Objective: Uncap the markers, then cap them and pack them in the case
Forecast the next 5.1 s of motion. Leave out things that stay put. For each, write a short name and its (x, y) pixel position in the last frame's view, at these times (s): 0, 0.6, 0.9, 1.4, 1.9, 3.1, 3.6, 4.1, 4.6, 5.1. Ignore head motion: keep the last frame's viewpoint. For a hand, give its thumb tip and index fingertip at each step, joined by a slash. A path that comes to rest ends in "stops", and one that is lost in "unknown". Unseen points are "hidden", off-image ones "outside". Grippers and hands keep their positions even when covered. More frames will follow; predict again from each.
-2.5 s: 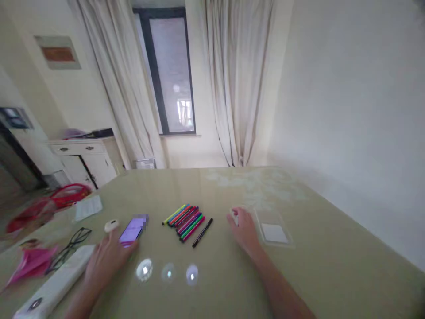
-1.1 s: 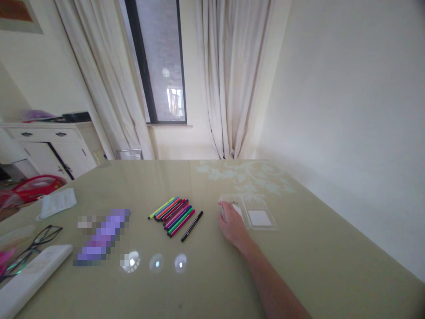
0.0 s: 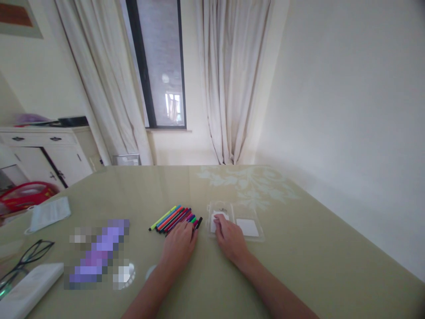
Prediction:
clear plastic marker case: (234, 222) (233, 230) (232, 228) (239, 233) (242, 235) (242, 235) (240, 233) stops
black marker: (195, 231) (221, 222) (229, 218) (226, 224) (221, 234) (216, 233) stops
magenta marker: (185, 236) (185, 236) (185, 236) (185, 236) (185, 236) (185, 236) (185, 236) (192, 231) (207, 227) (219, 217)
left hand: (195, 229)/(194, 234) (211, 231)/(212, 228) (216, 236)/(215, 225) (220, 255)/(216, 226) (222, 258)/(219, 229) (219, 258)/(221, 239) (217, 250)/(215, 236) (194, 229)/(191, 230) (209, 229)/(209, 231) (212, 233)/(213, 230)
right hand: (218, 223)/(214, 219) (226, 208)/(220, 212) (231, 204)/(227, 210) (226, 210)/(227, 208) (218, 220)/(219, 218) (216, 230)/(214, 230) (219, 228)/(213, 225) (221, 227)/(214, 223) (213, 222)/(211, 229) (222, 212)/(221, 215)

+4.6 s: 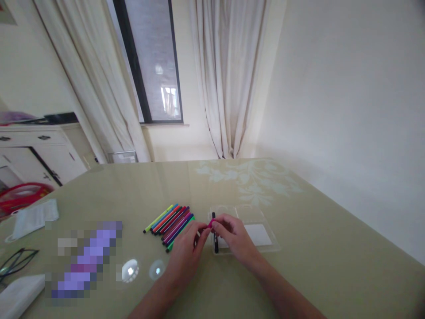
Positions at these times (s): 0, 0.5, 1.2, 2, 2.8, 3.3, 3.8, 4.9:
magenta marker: (206, 229) (219, 217) (229, 214) (219, 231) stops
bright green marker: (179, 235) (179, 235) (179, 235) (179, 235) (193, 229) (217, 225) (231, 220) (225, 232)
left hand: (209, 229)/(209, 230) (212, 234)/(214, 229) (220, 251)/(220, 230) (219, 256)/(223, 242) (194, 227)/(194, 230) (213, 237)/(215, 232) (217, 245)/(221, 235) (219, 256)/(228, 244)
right hand: (212, 222)/(211, 228) (222, 211)/(222, 213) (228, 208)/(227, 207) (221, 228)/(219, 233) (219, 227)/(215, 227) (226, 208)/(225, 216) (226, 209)/(223, 213) (221, 223)/(220, 220)

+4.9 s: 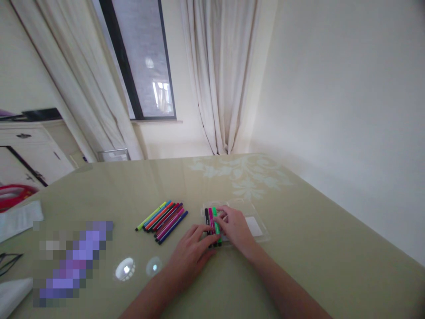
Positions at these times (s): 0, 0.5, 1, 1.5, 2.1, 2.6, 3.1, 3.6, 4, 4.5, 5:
dark blue marker: (173, 227) (173, 227) (187, 221) (213, 221) (221, 225) (217, 227) stops
pink marker: (170, 226) (170, 226) (170, 226) (170, 226) (170, 226) (170, 226) (179, 223) (189, 220) (205, 220) (208, 220) (222, 221)
left hand: (212, 249)/(222, 237) (210, 241)/(218, 233) (189, 219)/(188, 224) (209, 235)/(210, 227) (214, 251)/(217, 234) (214, 250)/(222, 234) (193, 225)/(196, 217) (189, 220)/(190, 220) (205, 226)/(206, 222) (208, 230)/(209, 221) (214, 253)/(217, 231)
right hand: (215, 217)/(213, 215) (218, 222)/(213, 222) (212, 216)/(210, 216) (218, 203)/(217, 207) (220, 206)/(218, 207) (216, 218)/(214, 219) (216, 216)/(214, 218) (216, 214)/(213, 216) (210, 215)/(207, 218) (208, 218)/(207, 219) (220, 208)/(217, 209)

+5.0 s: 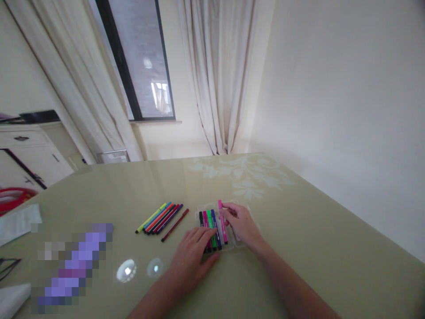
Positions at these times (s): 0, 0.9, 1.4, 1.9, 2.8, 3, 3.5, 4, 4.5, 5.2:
clear plastic marker case: (229, 228) (227, 227) (227, 226) (226, 228) (223, 227) (223, 227) (222, 227) (223, 226) (219, 228) (215, 229)
pink marker: (223, 222) (218, 228) (214, 228) stops
brown marker: (175, 225) (175, 225) (189, 214) (225, 218) (220, 228) (219, 228) (216, 228) (210, 228) stops
dark purple marker: (169, 219) (169, 219) (169, 219) (169, 219) (169, 219) (169, 219) (169, 219) (169, 219) (191, 212) (226, 218)
left hand: (215, 254)/(218, 232) (210, 241)/(215, 229) (188, 220)/(192, 216) (215, 247)/(216, 229) (214, 250)/(221, 235) (213, 250)/(221, 235) (213, 249)/(222, 236) (188, 222)/(191, 217) (188, 218)/(189, 220) (215, 251)/(212, 228)
right hand: (221, 208)/(218, 209) (216, 213)/(219, 226) (217, 209)/(215, 216) (223, 204)/(221, 208) (220, 221)/(218, 224) (220, 221)/(217, 221) (223, 222)/(215, 224) (225, 220)/(218, 223) (216, 217)/(212, 220) (227, 200)/(225, 206)

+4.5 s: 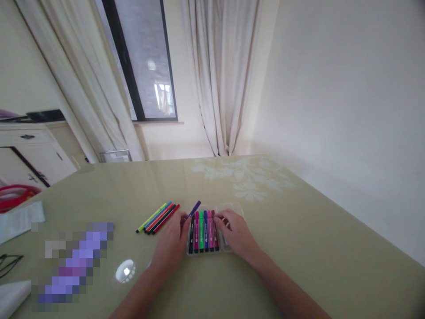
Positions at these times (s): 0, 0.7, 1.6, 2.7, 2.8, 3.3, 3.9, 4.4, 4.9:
dark purple marker: (192, 213) (228, 220) (216, 230) stops
red marker: (166, 219) (166, 219) (166, 219) (184, 214) (191, 212) (213, 220) (229, 213) (223, 229) (222, 230)
left hand: (189, 219)/(189, 221) (215, 254)/(213, 230) (213, 248)/(220, 236) (183, 217)/(186, 220) (188, 219)/(191, 221) (211, 238)/(212, 223) (217, 258)/(221, 235) (210, 253)/(226, 242) (213, 252)/(226, 239)
right hand: (217, 219)/(213, 221) (228, 201)/(226, 208) (219, 225)/(215, 221) (213, 222)/(209, 224) (211, 222)/(208, 224) (216, 212)/(213, 218) (229, 201)/(226, 202) (221, 219)/(221, 217) (222, 222)/(223, 227)

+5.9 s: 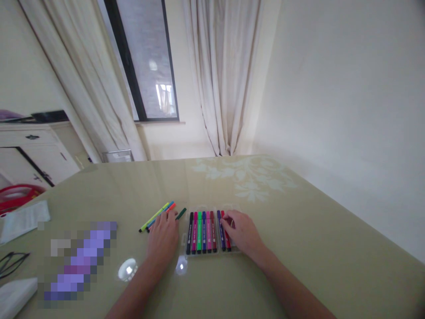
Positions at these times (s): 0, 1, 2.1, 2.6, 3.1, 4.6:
dark green marker: (178, 217) (234, 216) (224, 227) (221, 231) (224, 226) (223, 231)
left hand: (174, 219)/(177, 214) (215, 247)/(216, 229) (217, 254)/(214, 232) (218, 254)/(214, 232) (217, 255)/(217, 232) (218, 257)/(225, 241)
right hand: (223, 220)/(223, 225) (232, 199)/(231, 205) (225, 212)/(223, 206) (219, 220)/(220, 210) (221, 218)/(219, 208) (223, 221)/(222, 212)

